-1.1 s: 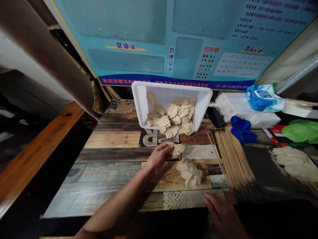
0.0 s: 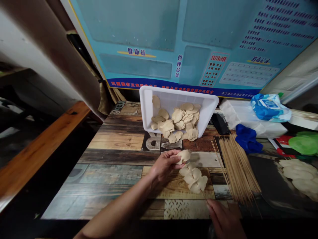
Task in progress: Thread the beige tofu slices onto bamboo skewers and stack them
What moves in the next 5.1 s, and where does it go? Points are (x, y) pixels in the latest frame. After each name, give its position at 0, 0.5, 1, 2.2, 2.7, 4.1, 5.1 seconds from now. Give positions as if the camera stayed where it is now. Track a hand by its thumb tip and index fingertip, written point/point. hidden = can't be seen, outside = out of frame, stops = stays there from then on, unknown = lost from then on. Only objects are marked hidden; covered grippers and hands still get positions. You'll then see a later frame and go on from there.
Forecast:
bamboo skewer with tofu slices: (194, 177) (195, 176) (193, 180) outside outside hidden hidden
left hand: (183, 157)/(183, 154) (185, 159)/(183, 152) (186, 161)/(185, 162) (196, 167)/(190, 158) (183, 157)/(181, 154) (183, 150)/(181, 149) (183, 156)/(182, 153)
right hand: (210, 210)/(203, 202) (211, 209)/(204, 201) (211, 211)/(202, 203) outside (233, 178)/(233, 180) (213, 208)/(202, 201) (211, 208)/(203, 198)

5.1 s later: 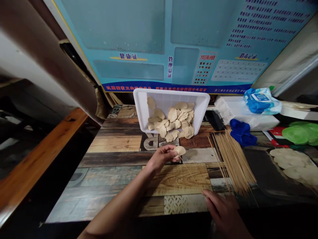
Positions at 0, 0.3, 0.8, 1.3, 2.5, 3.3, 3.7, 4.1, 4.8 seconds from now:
beige tofu slice: (179, 151) (181, 154) (184, 155) (192, 167) (187, 171) (189, 171) (189, 169) (193, 169) (194, 172)
beige tofu slice: hidden hidden hidden hidden (180, 149) (181, 152) (187, 157) (190, 160) (190, 162)
left hand: (178, 153)/(178, 150) (179, 157)/(180, 154) (183, 158)/(182, 152) (166, 138)/(163, 135) (177, 150)/(179, 147) (179, 153)/(180, 150) (187, 162)/(185, 153) (172, 145)/(174, 143) (167, 137)/(169, 135)
right hand: (208, 200)/(200, 192) (208, 200)/(201, 192) (206, 197)/(200, 191) (209, 196)/(201, 191) (203, 197)/(196, 193) (203, 195)/(197, 194) (204, 194)/(198, 194) (209, 195)/(201, 193) (211, 199)/(204, 199)

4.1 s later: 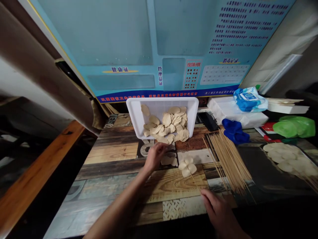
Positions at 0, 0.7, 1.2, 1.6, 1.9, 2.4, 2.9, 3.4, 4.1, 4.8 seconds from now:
beige tofu slice: (189, 171) (190, 173) (187, 174) (185, 175) (187, 172) (186, 173) (187, 174) (187, 172) (186, 176) (192, 183)
beige tofu slice: (186, 163) (186, 164) (183, 166) (181, 168) (182, 164) (180, 166) (181, 167) (183, 164) (183, 168) (188, 176)
beige tofu slice: hidden (158, 133) (176, 153) (176, 152) (171, 150) (176, 152) (176, 155) (178, 155) (178, 159) (184, 165)
left hand: (168, 149)/(170, 147) (162, 141)/(165, 140) (173, 152)/(175, 151) (173, 155)/(175, 152) (168, 150)/(170, 148) (173, 155)/(175, 153) (173, 156)/(175, 154) (177, 159)/(176, 153) (179, 160)/(181, 161) (183, 166)/(186, 163)
right hand: (205, 196)/(198, 195) (208, 199)/(201, 200) (205, 201)/(198, 199) (202, 197)/(196, 196) (205, 199)/(199, 196) (204, 198)/(198, 198) (203, 197)/(198, 195) (203, 196)/(198, 193) (202, 198)/(197, 199) (204, 199)/(199, 201)

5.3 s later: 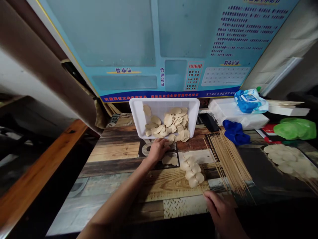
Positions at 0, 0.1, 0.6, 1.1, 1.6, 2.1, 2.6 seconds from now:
beige tofu slice: (189, 163) (188, 165) (185, 166) stops
beige tofu slice: (169, 139) (170, 139) (175, 152) (178, 152) (178, 153) (180, 155) (182, 155)
left hand: (168, 147)/(169, 143) (169, 146)/(170, 143) (174, 150)/(174, 149) (174, 152)/(175, 152) (176, 155)/(176, 153) (180, 159)/(179, 155) (181, 160)/(182, 156)

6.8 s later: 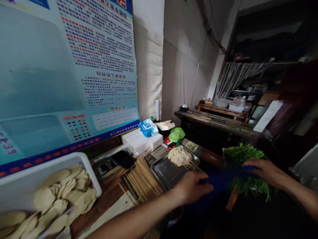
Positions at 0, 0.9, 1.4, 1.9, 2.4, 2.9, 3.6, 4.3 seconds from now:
blue cloth: (226, 179) (183, 155) (185, 152) stops
left hand: (212, 186)/(211, 189) (183, 168)/(186, 164) (60, 232)/(65, 228) outside (72, 214)/(78, 208) (71, 214)/(74, 206) outside outside

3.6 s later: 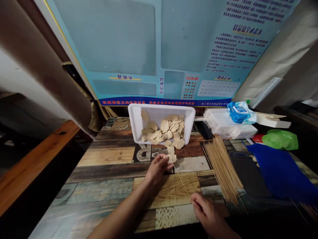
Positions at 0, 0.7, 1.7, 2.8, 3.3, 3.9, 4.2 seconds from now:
bamboo skewer: (183, 183) (182, 178) (190, 184) (185, 185) (185, 185) (184, 184) (189, 182)
beige tofu slice: (171, 158) (169, 160) (176, 168) (174, 159) (173, 161) (179, 169) (185, 173)
left hand: (168, 157)/(166, 157) (167, 156)/(168, 154) (174, 172)/(175, 168) (172, 161)/(174, 160) (172, 162)/(173, 160) (179, 171)/(177, 161) (171, 152)/(173, 150)
right hand: (194, 201)/(192, 207) (195, 202)/(194, 210) (200, 203)/(199, 210) (197, 206)/(196, 213) (197, 205)/(194, 206) (194, 204)/(192, 208) (198, 202)/(194, 207)

